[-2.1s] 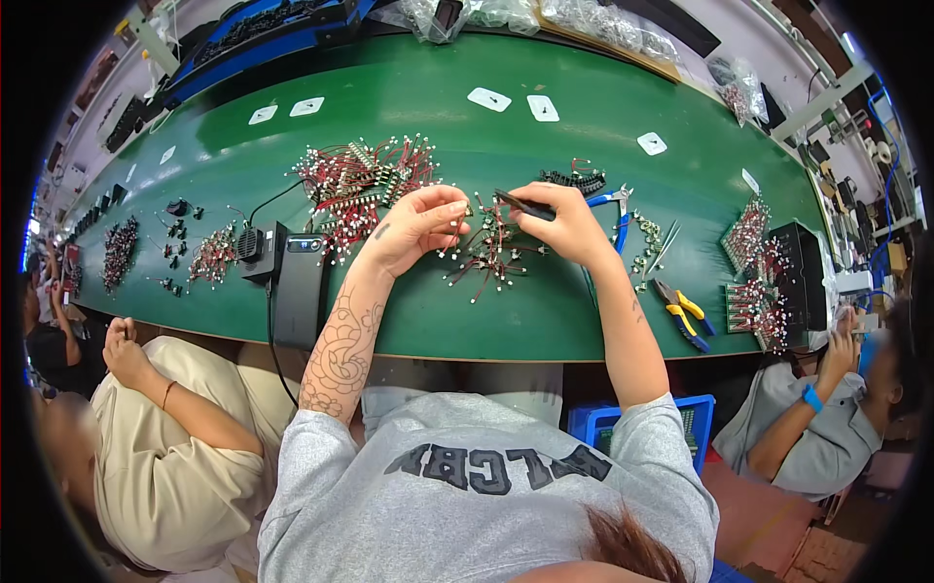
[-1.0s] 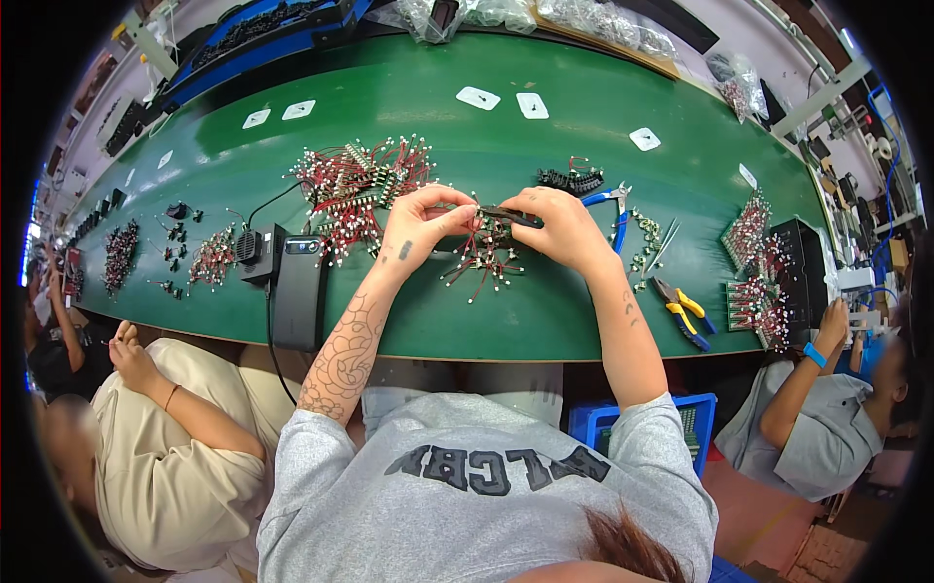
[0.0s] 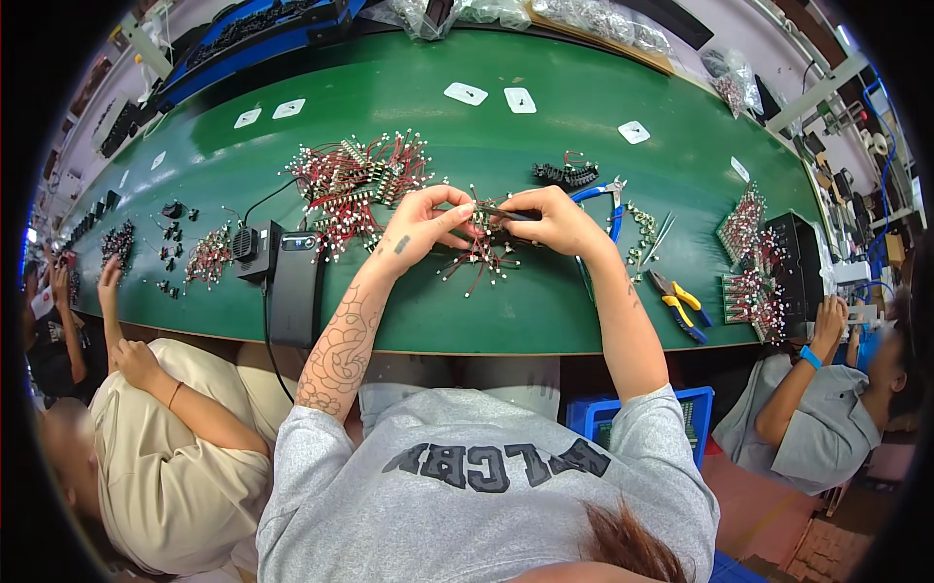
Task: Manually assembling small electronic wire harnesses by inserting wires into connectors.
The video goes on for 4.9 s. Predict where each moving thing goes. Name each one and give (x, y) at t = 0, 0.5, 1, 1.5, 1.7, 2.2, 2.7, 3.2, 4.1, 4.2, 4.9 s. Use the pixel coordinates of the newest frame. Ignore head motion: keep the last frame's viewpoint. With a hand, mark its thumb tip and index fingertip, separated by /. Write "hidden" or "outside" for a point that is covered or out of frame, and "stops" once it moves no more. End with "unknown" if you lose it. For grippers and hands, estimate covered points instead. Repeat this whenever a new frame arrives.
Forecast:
black-handled cutting pliers: (512, 214) (510, 212) (511, 214) (512, 218) (511, 217) (526, 200) (508, 213) (508, 215) (523, 193) (521, 193) (513, 192)
left hand: (471, 210)/(473, 212) (468, 208)/(472, 208) (469, 210)/(472, 209) (467, 213)/(470, 213) (466, 212)/(469, 213) (461, 197)/(464, 197) (466, 204)/(468, 203) (468, 206)/(473, 207) (396, 190)/(389, 170) (392, 174)/(386, 151) (343, 152)/(335, 136)
right hand: (513, 229)/(500, 218) (512, 227)/(499, 211) (512, 231)/(498, 221) (509, 234)/(494, 225) (507, 235)/(494, 227) (531, 214)/(518, 194) (511, 223)/(502, 206) (511, 233)/(493, 216) (526, 206)/(514, 185) (523, 203)/(512, 181) (513, 202)/(502, 181)

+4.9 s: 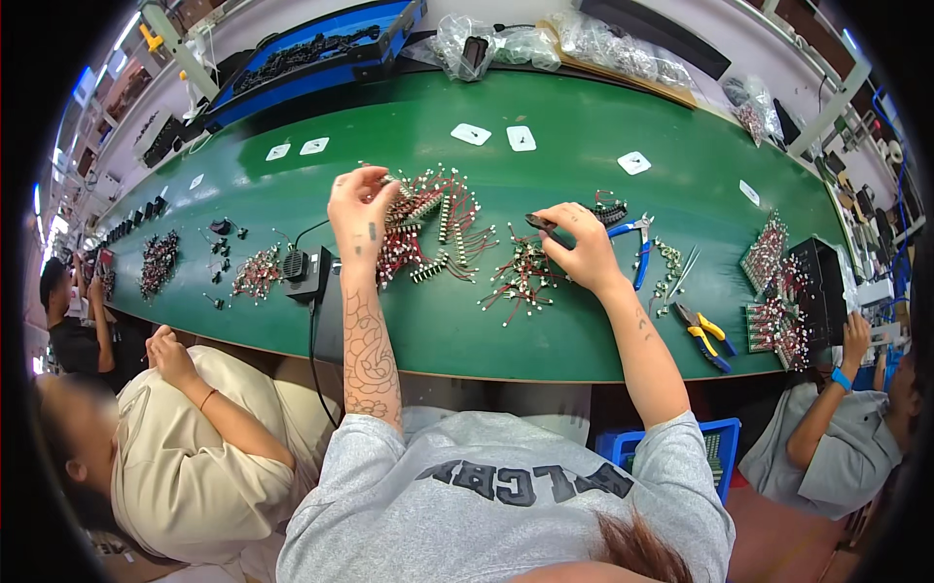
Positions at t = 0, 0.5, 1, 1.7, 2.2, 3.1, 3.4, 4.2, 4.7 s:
black-handled cutting pliers: (550, 229) (570, 216) (561, 223) (560, 224) (554, 225) (553, 219) (570, 232) (563, 228) (562, 231)
short circuit board piece with red wires: (376, 176) (519, 197) (531, 201) (530, 200) (525, 200) (514, 191) (518, 192) (530, 200) (535, 206)
left hand: (393, 186)/(386, 170) (501, 196)/(522, 187) (523, 205)/(520, 178) (527, 208)/(525, 193) (525, 206)/(528, 200) (509, 193)/(517, 187) (515, 194)/(518, 186) (525, 209)/(528, 197) (529, 212)/(532, 201)
right hand: (550, 238)/(540, 218) (553, 225)/(547, 206) (553, 233)/(550, 216) (556, 236)/(549, 219) (554, 237)/(550, 219) (552, 240)/(538, 232) (566, 249)/(558, 235) (560, 240)/(554, 221) (561, 244)/(555, 226)

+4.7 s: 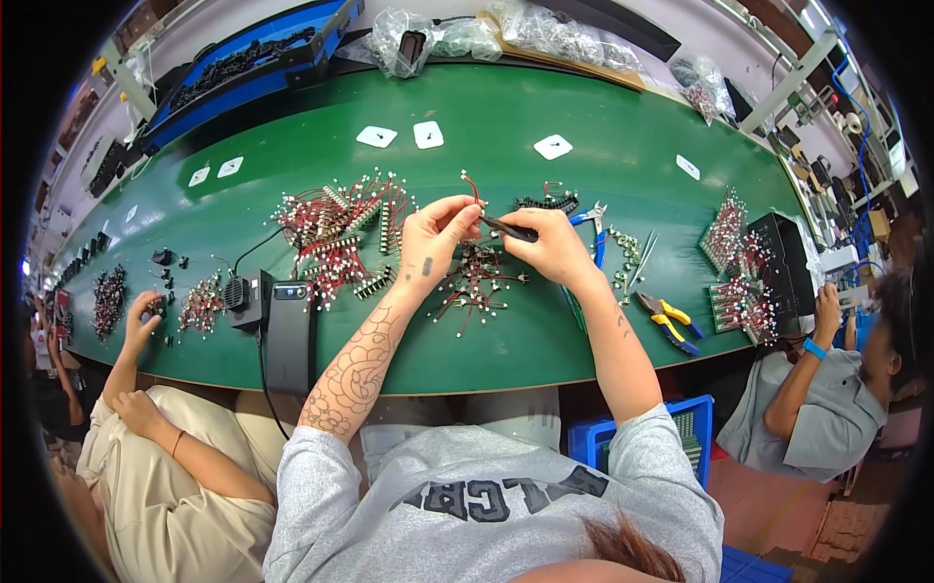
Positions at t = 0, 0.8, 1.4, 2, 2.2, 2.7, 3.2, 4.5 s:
long circuit board strip with red wires: hidden (384, 225) (384, 225) (384, 225) (384, 225) (384, 225) (400, 255) (452, 218)
left hand: (473, 212)/(475, 200) (471, 210)/(477, 202) (476, 211)/(482, 205) (472, 209)/(479, 207) (474, 207)/(482, 208) (464, 222)/(462, 226) (400, 232)/(389, 223) (450, 230)/(461, 210)

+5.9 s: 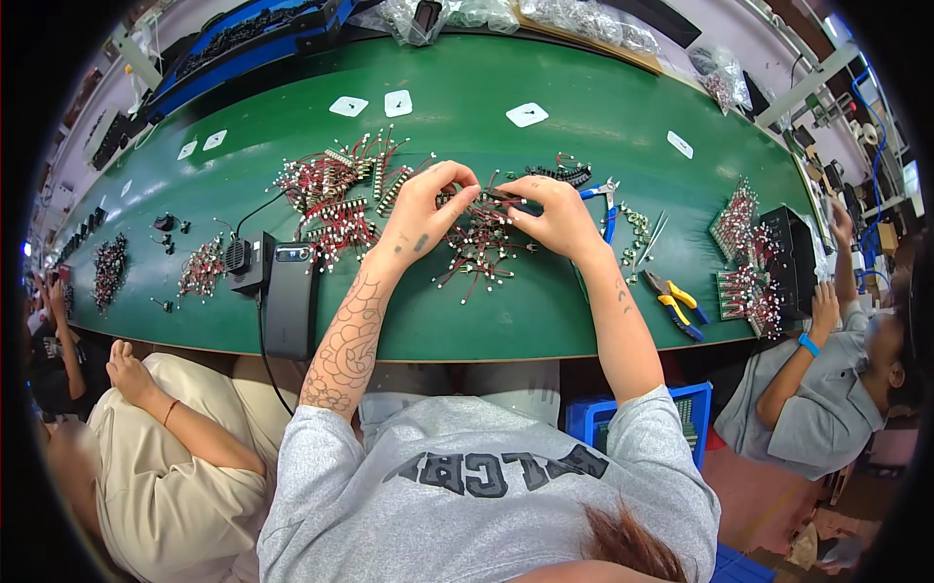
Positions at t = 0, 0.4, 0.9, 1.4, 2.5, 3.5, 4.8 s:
black-handled cutting pliers: (512, 201) (516, 201) (513, 208) (532, 192) (514, 207) stops
long circuit board strip with red wires: (461, 195) (461, 194) (466, 202) (464, 197) (466, 202) (468, 200) (476, 215)
left hand: (471, 194)/(474, 186) (470, 187)/(468, 188) (469, 194)/(465, 198) (462, 186)/(464, 187) (469, 201)/(469, 201) (469, 197)/(471, 196) (479, 216)/(481, 219)
right hand: (516, 212)/(504, 191) (519, 212)/(507, 189) (512, 223)/(501, 206) (536, 202)/(527, 181) (521, 222)/(510, 201) (522, 217)/(509, 198) (528, 218)/(500, 189)

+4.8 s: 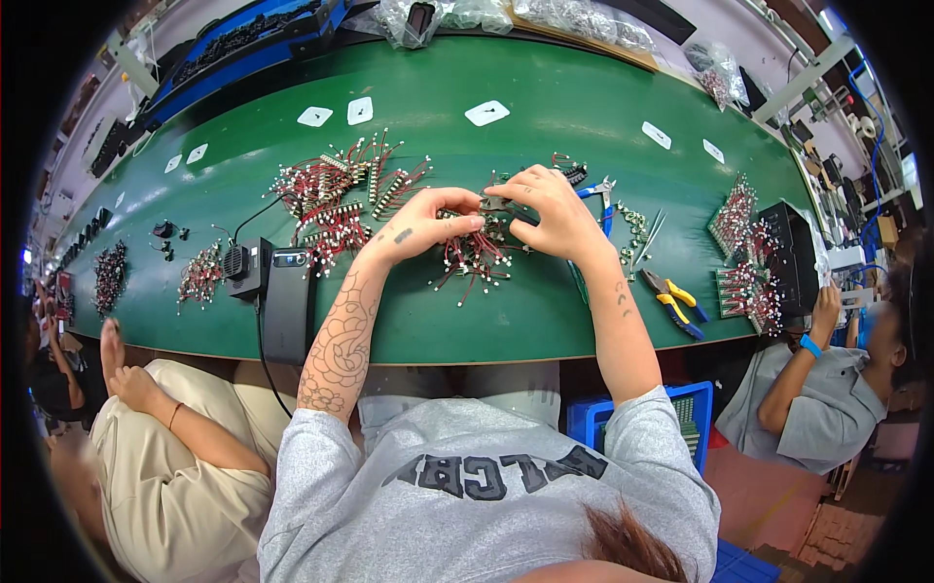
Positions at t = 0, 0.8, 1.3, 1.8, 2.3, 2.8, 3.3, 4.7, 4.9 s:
black-handled cutting pliers: (514, 210) (508, 204) (509, 206) (508, 213) (518, 206) (512, 207) (515, 207) (595, 280) (559, 318)
long circuit board strip with red wires: (470, 217) (460, 198) (464, 203) (467, 209) (457, 200) (463, 203) (472, 207) (468, 204) (496, 207)
left hand: (474, 218)/(476, 221) (459, 186)/(467, 182) (468, 194)/(471, 191) (468, 204)/(473, 203) (448, 187)/(456, 182) (465, 202)/(468, 198) (470, 205)/(473, 202) (470, 210)/(472, 209) (501, 216)/(498, 216)
right hand: (523, 219)/(494, 191) (515, 217)/(500, 193) (513, 217)/(500, 194) (512, 234)/(497, 217) (519, 226)/(498, 206) (517, 217)/(509, 196) (524, 218)/(508, 196) (570, 273)/(561, 259) (544, 312)/(543, 298)

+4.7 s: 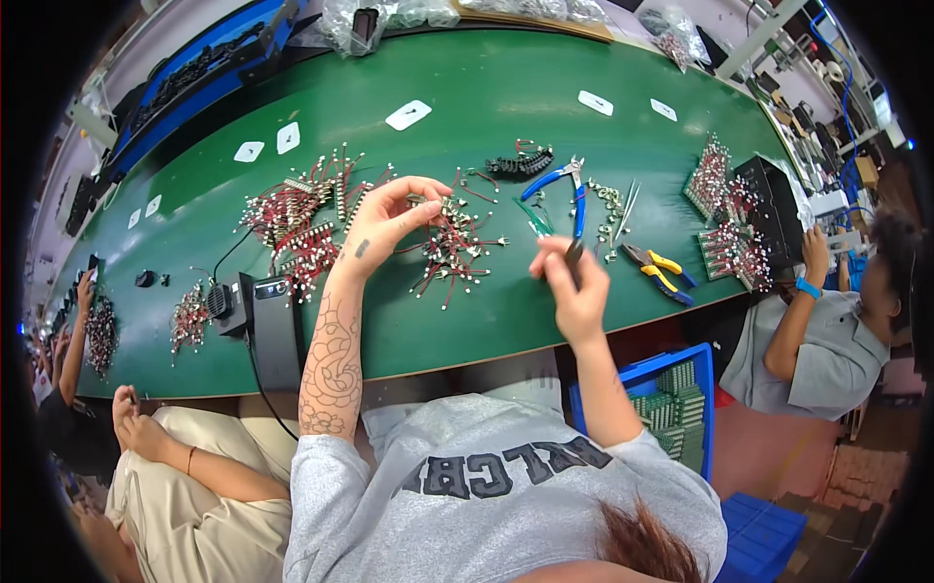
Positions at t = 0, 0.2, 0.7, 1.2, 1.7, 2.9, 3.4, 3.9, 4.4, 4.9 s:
black-handled cutting pliers: (574, 262) (544, 305) (563, 313) (592, 313) (677, 319) (666, 325) (662, 327) (661, 329) (660, 331) hidden
long circuit board strip with red wires: (435, 206) (464, 204) (465, 209) (522, 297) (638, 269) (629, 270) (626, 269) (627, 271) (628, 273) hidden
small single board with red wire lead: hidden (599, 253) (599, 253) (599, 253) (599, 253) (599, 253) (600, 257) (601, 253) (603, 248) (580, 208)
left hand: (439, 212)/(440, 209) (470, 212)/(467, 213) (468, 215)/(465, 215) (520, 296)/(524, 284) (530, 192)/(540, 182) (594, 205)/(582, 208) (586, 256)/(576, 252) (584, 256)/(573, 251) (589, 235)/(584, 234) (568, 181)/(575, 176)
right hand: (548, 260)/(537, 247) (528, 301)/(524, 288) (540, 308)/(545, 298) (525, 309)/(554, 302) (642, 281)/(659, 293) (629, 283)/(650, 293) (626, 285)/(647, 293) unknown

